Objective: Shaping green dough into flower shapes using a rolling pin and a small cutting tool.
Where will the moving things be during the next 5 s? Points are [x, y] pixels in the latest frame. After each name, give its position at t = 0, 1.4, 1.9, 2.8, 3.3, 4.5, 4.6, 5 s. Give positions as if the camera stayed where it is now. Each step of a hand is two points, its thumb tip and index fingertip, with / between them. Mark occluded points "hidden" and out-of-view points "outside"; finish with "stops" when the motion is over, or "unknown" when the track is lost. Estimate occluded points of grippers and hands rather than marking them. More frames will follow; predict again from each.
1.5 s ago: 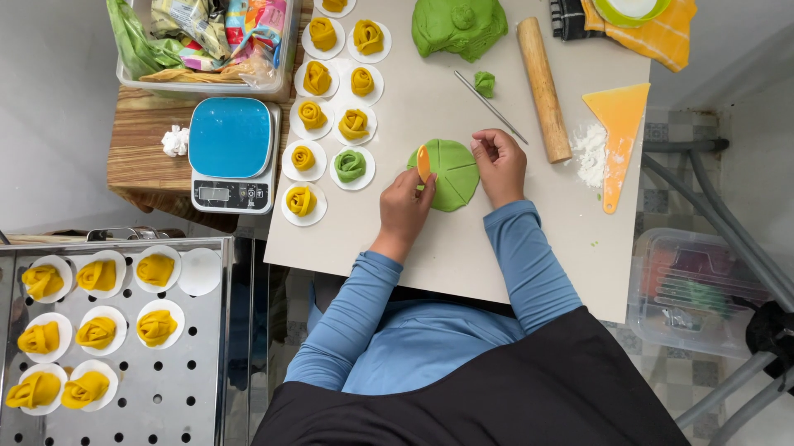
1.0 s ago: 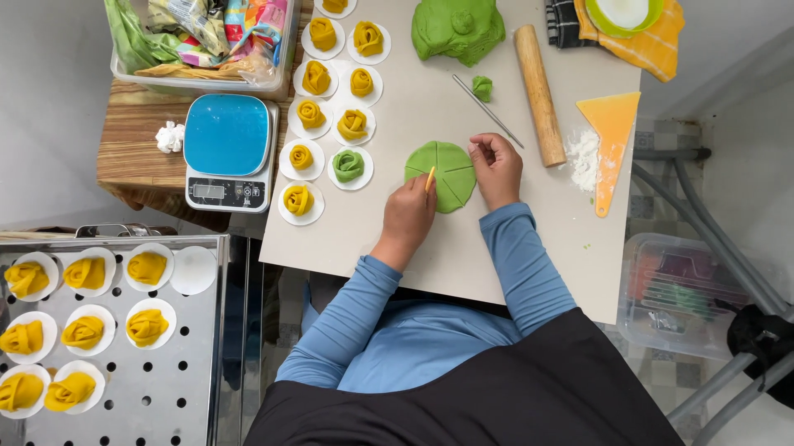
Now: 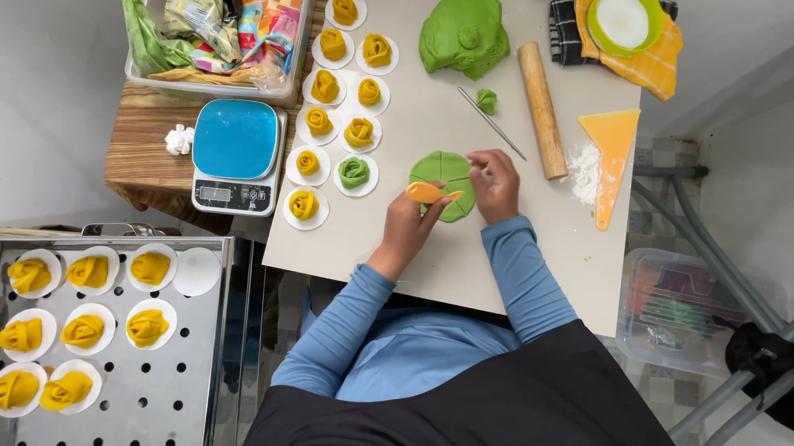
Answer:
small orange plastic scraper: [432, 193] [482, 139] [486, 145] stops
left hand: [449, 199]/[441, 187] [393, 155]/[408, 141] [395, 153]/[408, 143] [397, 152]/[409, 144] [397, 153]/[409, 143] [412, 174]/[430, 158] [419, 183]/[434, 169] [423, 182]/[429, 177]
right hand: [471, 165]/[468, 157] [475, 156]/[477, 155] [414, 208]/[420, 200] [413, 202]/[421, 197] [412, 201]/[418, 200] [436, 182]/[439, 183] [438, 181]/[441, 182] [429, 195]/[440, 182]

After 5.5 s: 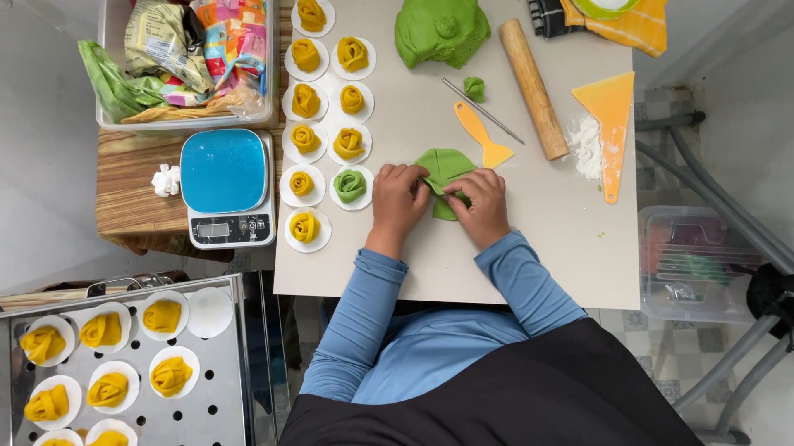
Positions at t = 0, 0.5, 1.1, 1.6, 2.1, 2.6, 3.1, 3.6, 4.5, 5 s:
left hand: [421, 181]/[426, 178] [425, 180]/[435, 170] [424, 188]/[440, 172] [427, 189]/[443, 178] stops

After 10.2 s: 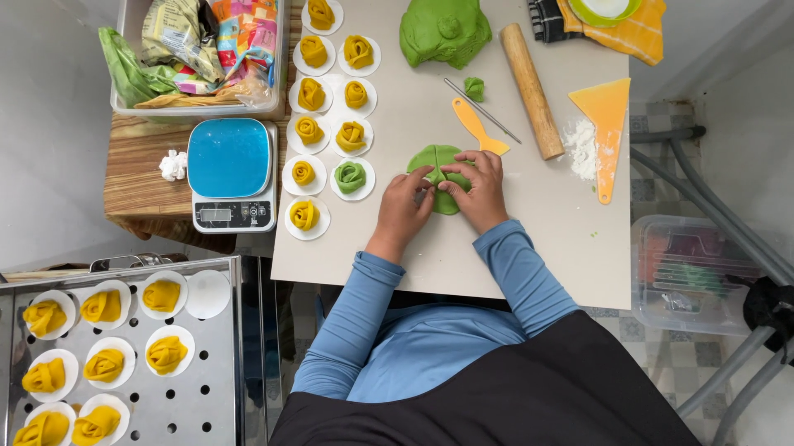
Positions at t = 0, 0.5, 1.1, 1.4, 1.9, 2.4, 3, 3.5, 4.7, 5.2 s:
right hand: [438, 184]/[444, 169] [439, 183]/[446, 170] [438, 182]/[446, 170] [439, 182]/[447, 170] [439, 180]/[446, 170] [439, 180]/[446, 170] [437, 181]/[443, 171] [438, 183]/[448, 177] [475, 163]/[467, 163] [459, 168]/[460, 182]

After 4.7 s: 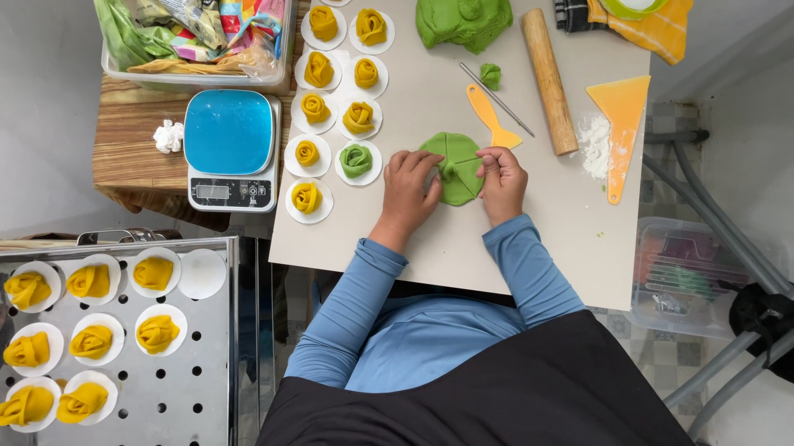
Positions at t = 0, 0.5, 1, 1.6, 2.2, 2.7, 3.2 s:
right hand: [488, 154]/[479, 154] [471, 158]/[471, 172] [467, 160]/[480, 166] [482, 152]/[477, 158] [483, 156]/[474, 157] [477, 153]/[474, 164] [475, 153]/[473, 165]

